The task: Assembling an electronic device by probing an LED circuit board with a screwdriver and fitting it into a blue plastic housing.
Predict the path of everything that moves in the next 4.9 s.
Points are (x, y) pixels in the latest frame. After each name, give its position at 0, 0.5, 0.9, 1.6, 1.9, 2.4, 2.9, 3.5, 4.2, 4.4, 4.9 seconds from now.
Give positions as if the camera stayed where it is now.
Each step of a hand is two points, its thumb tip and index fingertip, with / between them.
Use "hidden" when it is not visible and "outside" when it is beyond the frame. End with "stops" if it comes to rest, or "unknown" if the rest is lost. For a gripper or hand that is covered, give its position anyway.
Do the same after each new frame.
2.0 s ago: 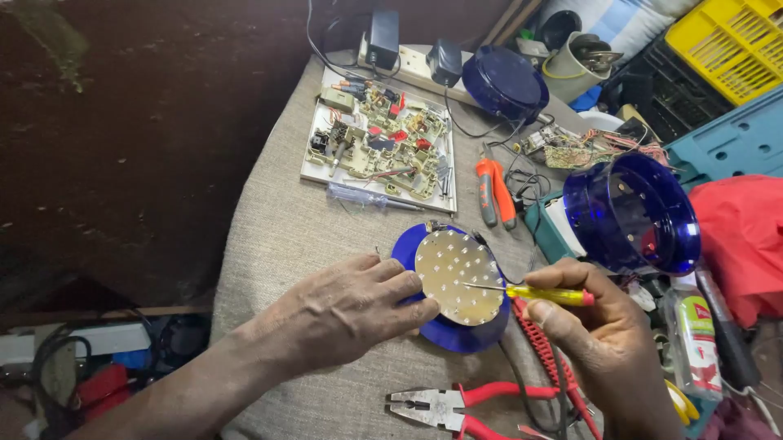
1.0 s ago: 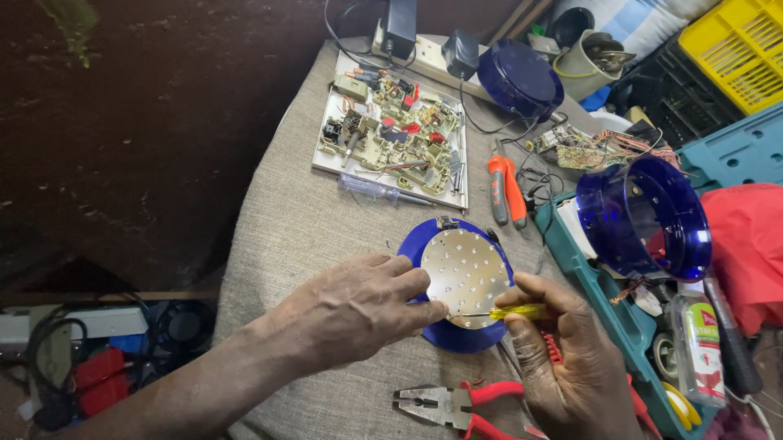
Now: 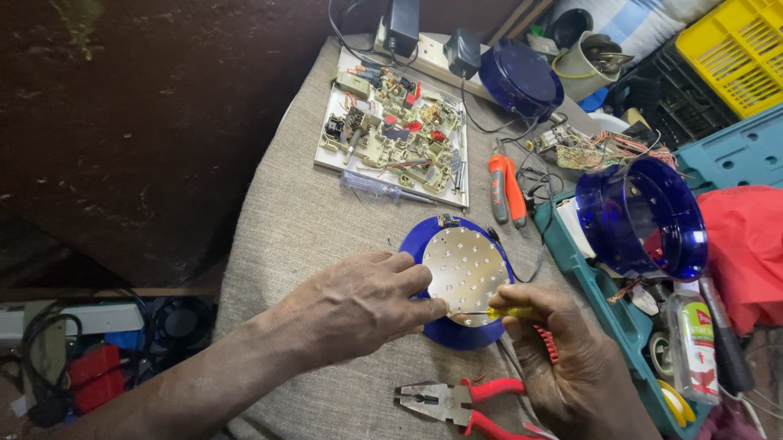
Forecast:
small yellow screwdriver with red cap: (509, 312) (508, 309) (507, 310) (508, 308) (500, 310) (506, 303) (507, 315) (506, 313) (515, 314) (515, 312) (595, 273)
left hand: (419, 315)/(442, 306) (414, 311)/(431, 309) (418, 312)/(440, 306) (420, 313)/(446, 303) (422, 315)/(441, 307) (425, 322)/(449, 306) (422, 322)/(442, 308) (427, 322)/(445, 308) (425, 322)/(445, 310) (426, 322)/(445, 310) (427, 337)/(450, 314)
right hand: (509, 329)/(506, 290) (485, 318)/(498, 289) (482, 309)/(486, 294) (505, 320)/(515, 285) (494, 301)/(533, 332) (490, 313)/(504, 286) (499, 333)/(508, 305) (498, 328)/(515, 311) (503, 316)/(529, 319) (504, 316)/(531, 330) (600, 282)/(599, 267)

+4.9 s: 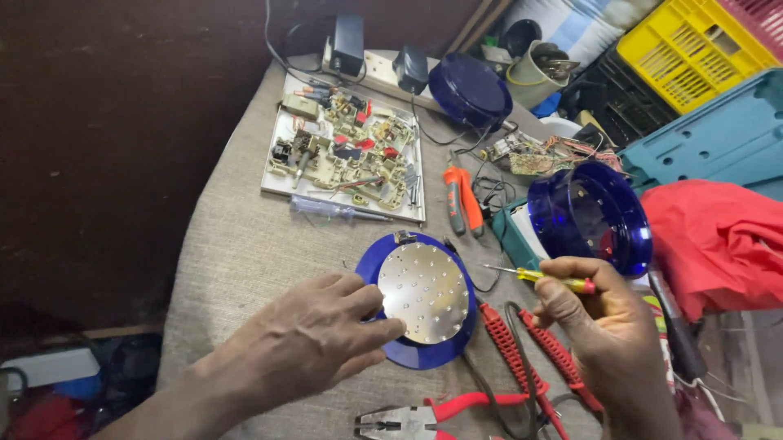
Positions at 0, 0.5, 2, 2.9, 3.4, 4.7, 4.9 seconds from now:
small yellow screwdriver with red cap: (538, 277) (508, 274) (495, 270) (492, 276) (491, 275) (484, 270) (485, 269)
right hand: (543, 286)/(543, 271) (508, 268)/(513, 250) (489, 270)/(488, 254) (499, 270)/(500, 252) (486, 279)/(491, 255) (476, 267)/(490, 265) (475, 262)/(490, 262)

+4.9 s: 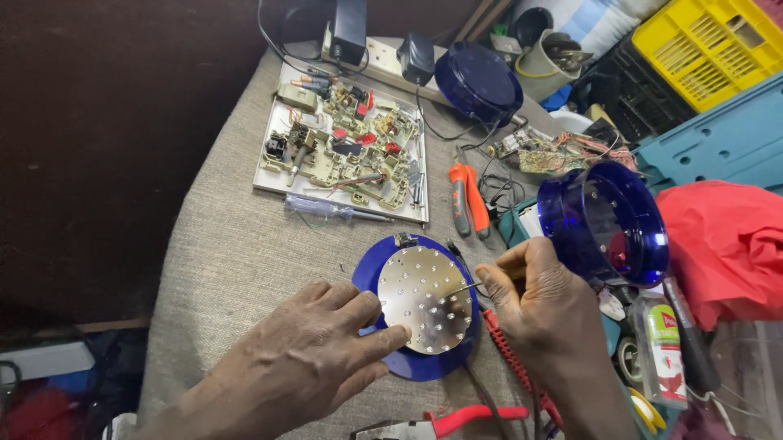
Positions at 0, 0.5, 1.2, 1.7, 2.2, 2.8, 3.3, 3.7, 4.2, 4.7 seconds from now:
small yellow screwdriver with red cap: (494, 280) (485, 340) (467, 343) (463, 342) (449, 344) (455, 338) (460, 339) (453, 340) (458, 340) (462, 337)
right hand: (483, 272)/(499, 272) (475, 356)/(484, 332) (458, 354)/(461, 332) (462, 354)/(458, 334) (454, 361)/(446, 358) (450, 354)/(450, 343) (441, 344)/(455, 330) (435, 339)/(456, 341) (453, 359)/(464, 334) (444, 346)/(470, 338)

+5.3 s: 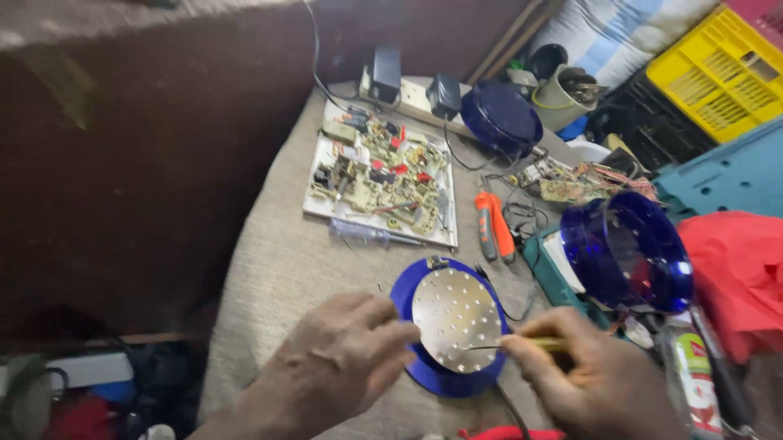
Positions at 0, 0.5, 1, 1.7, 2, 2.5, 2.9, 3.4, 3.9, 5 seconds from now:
small yellow screwdriver with red cap: (521, 346) (545, 308) (533, 317) (515, 332) (518, 315) (517, 320) (523, 320) (531, 327) (570, 347) (635, 363)
round silver LED circuit board: (456, 320) (457, 317) (457, 317) (457, 317) (449, 318) (453, 320) (468, 325) (473, 340) (492, 340) (554, 361)
flat blue plastic base disc: (449, 326) (450, 325) (450, 325) (450, 325) (443, 325) (449, 326) (452, 327) (457, 326) (475, 327) (494, 330)
left hand: (413, 353)/(413, 336) (382, 282)/(368, 294) (406, 306)/(402, 309) (402, 298)/(406, 287) (404, 289)/(393, 287) (404, 292)/(407, 297) (419, 308)/(436, 305) (434, 325)/(427, 259) (466, 379)/(464, 297) (463, 375)/(503, 342)
right hand: (511, 348)/(522, 343) (559, 296)/(551, 265) (466, 321)/(463, 308) (479, 319)/(478, 316) (478, 305)/(479, 296) (478, 308)/(471, 298) (482, 311)/(475, 300) (476, 314)/(485, 304) (510, 337)/(529, 334) (567, 381)/(591, 349)

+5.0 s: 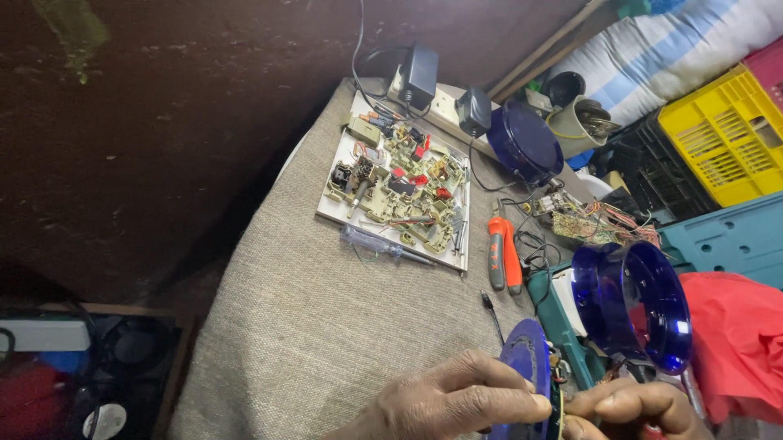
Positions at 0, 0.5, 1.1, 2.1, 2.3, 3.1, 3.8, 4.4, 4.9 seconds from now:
small yellow screwdriver with red cap: (650, 433) (644, 417) (635, 434) hidden hidden outside outside outside outside
round silver LED circuit board: (560, 413) (561, 414) (555, 414) (562, 433) (560, 438) (563, 439) outside outside (537, 432)
flat blue plastic base disc: (525, 389) (519, 387) (529, 395) (552, 405) (553, 406) (553, 408) (552, 412) (551, 410) (544, 407)
left hand: outside/(547, 415) outside/(537, 410) (541, 415)/(554, 376) outside/(579, 415) outside/(582, 417) outside/(587, 423) outside/(581, 424) outside/(576, 414) (580, 428)/(567, 404)
right hand: (573, 437)/(605, 409) (578, 432)/(598, 398) outside/(596, 413) outside outside outside outside outside (551, 438)/(540, 435)

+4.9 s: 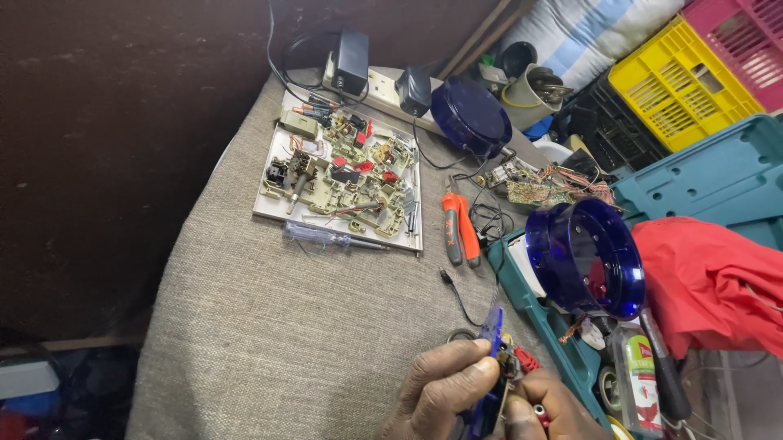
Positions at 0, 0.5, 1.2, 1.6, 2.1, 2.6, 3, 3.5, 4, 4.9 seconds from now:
small yellow screwdriver with red cap: (541, 417) (502, 387) (431, 331) (419, 330) (406, 334) (405, 335) (401, 342) (399, 340) (399, 338) (404, 333)
round silver LED circuit board: (504, 398) (442, 372) (414, 369) (409, 370) stops
flat blue plastic base disc: (487, 374) (417, 356) (400, 371) stops
left hand: (516, 389)/(498, 368) (408, 375)/(396, 306) (373, 365)/(363, 337) stops
right hand: (515, 402)/(507, 401) (559, 364)/(539, 350) (443, 322)/(437, 281) (439, 328)/(432, 297) (424, 334)/(418, 303) (421, 341)/(417, 312) (411, 353)/(412, 324) (407, 346)/(410, 319) (412, 342)/(412, 318) (409, 332)/(423, 308)

